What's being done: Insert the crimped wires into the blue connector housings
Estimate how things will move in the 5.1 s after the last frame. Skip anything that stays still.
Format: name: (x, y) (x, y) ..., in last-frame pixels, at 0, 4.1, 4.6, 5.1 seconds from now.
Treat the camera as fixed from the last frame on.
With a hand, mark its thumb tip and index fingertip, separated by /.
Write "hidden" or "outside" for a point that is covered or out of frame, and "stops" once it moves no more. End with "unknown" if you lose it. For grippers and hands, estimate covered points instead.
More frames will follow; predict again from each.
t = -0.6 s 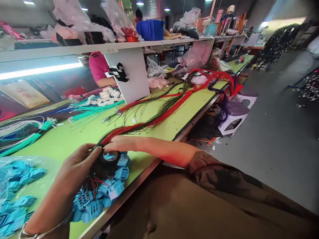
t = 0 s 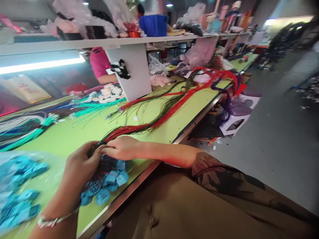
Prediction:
red and black wire harness bundle with blue connectors: (122, 131) (205, 80) stops
dark crimped wire bundle: (155, 97) (163, 105) (174, 91) (176, 84)
right hand: (109, 151)/(115, 154) (172, 76)/(172, 78) (186, 56)/(186, 58) (214, 69)/(217, 73)

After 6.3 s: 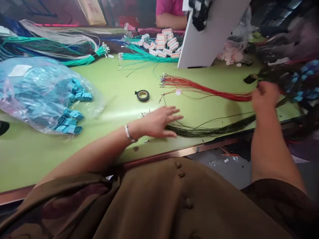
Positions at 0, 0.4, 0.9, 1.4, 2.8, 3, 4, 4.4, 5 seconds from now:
dark crimped wire bundle: (214, 131) (194, 131) (181, 124) (177, 122) (195, 121) stops
red crimped wire bundle: (214, 92) (223, 93) (206, 94) (200, 92) (198, 94) stops
blue connector housing: hidden hidden hidden hidden hidden hidden (77, 105) (118, 112) (119, 116)
left hand: (175, 136)/(181, 118) (154, 134)/(158, 132) (147, 125)/(153, 120) (155, 127)/(149, 123) (93, 92)/(91, 87) (94, 101)/(100, 98) (80, 103)/(83, 98) (114, 112)/(116, 106) (126, 118)/(123, 110)
right hand: (255, 88)/(258, 83) (187, 94)/(191, 80) (174, 75)/(174, 81) (152, 94)/(154, 95) (135, 118)/(136, 121) (132, 116)/(132, 120) (131, 122)/(131, 122) (136, 124)/(135, 124) (138, 119)/(140, 120)

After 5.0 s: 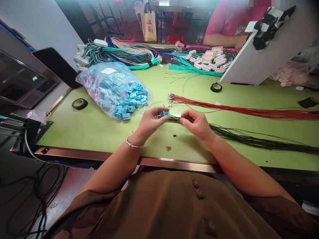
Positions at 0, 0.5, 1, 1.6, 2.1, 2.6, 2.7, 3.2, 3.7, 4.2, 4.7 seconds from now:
blue connector housing: (165, 114) (171, 117) (173, 119) (172, 119) (172, 119) (173, 119) (172, 118) (174, 118) (175, 120) (173, 118) (175, 113)
left hand: (172, 117)/(169, 110) (172, 117)/(174, 109) (172, 119)/(178, 114) (171, 117)/(177, 115) (172, 117)/(175, 114) (172, 116)/(175, 114) (171, 116)/(175, 114) (174, 118)/(176, 114) (176, 120)/(178, 115) (175, 119)/(177, 114) (177, 120)/(176, 108)

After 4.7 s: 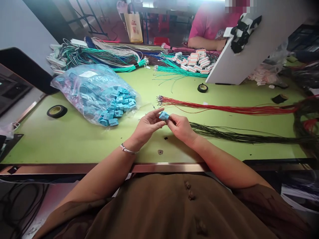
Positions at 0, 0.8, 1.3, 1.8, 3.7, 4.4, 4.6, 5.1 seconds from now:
blue connector housing: (164, 116) (168, 123) (164, 122) (161, 120) (166, 108) (174, 116) (174, 118) (174, 118)
left hand: (166, 123)/(165, 111) (173, 129)/(167, 119) (173, 129)/(162, 120) (169, 124)/(159, 119) (174, 113)/(162, 107) (180, 121)/(175, 112) (180, 122)/(174, 114) (181, 124)/(174, 116)
right hand: (166, 121)/(168, 127) (160, 125)/(168, 129) (162, 124)/(164, 128) (165, 125)/(163, 124) unknown

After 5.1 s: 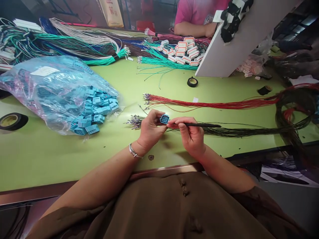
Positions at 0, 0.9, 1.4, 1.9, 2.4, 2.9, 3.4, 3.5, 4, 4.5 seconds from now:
blue connector housing: (164, 119) (164, 119) (163, 119) (164, 119) (164, 118) (171, 121) (173, 124) (173, 125) (173, 125) (174, 130)
thin black pick tool: (195, 124) (190, 125) (196, 131) (194, 130) (201, 130) (207, 122) (209, 122) (209, 122) (205, 123) (194, 118)
left hand: (172, 126)/(163, 117) (169, 125)/(163, 116) (169, 125)/(163, 116) (169, 125)/(162, 116) (170, 123)/(166, 112) (174, 128)/(176, 109) (175, 132)/(181, 112) (175, 132)/(182, 113) (176, 133)/(182, 113) (176, 136)/(183, 119)
right hand: (181, 126)/(175, 123) (180, 126)/(174, 124) (180, 129)/(174, 126) (179, 129)/(173, 126) (181, 129)/(178, 124) (184, 125)/(182, 123) (185, 126)/(182, 124) (185, 126)/(182, 125) (183, 127)/(179, 126) (178, 127)/(176, 126)

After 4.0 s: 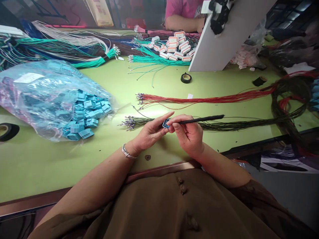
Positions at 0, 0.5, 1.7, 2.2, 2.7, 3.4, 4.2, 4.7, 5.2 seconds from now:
thin black pick tool: (196, 120) (185, 115) (194, 120) (192, 115) (200, 115) (205, 117) (201, 119) stops
left hand: (169, 132)/(174, 111) (170, 135)/(177, 117) (170, 135)/(178, 118) (169, 135)/(176, 117) (170, 131)/(166, 116) (167, 127)/(166, 115) (168, 129)/(166, 117) stops
right hand: (175, 126)/(171, 125) (170, 126)/(169, 125) (172, 127)/(171, 127) (174, 127)/(172, 127) (180, 120)/(177, 121) (184, 120)/(179, 121) (180, 123)/(175, 124) stops

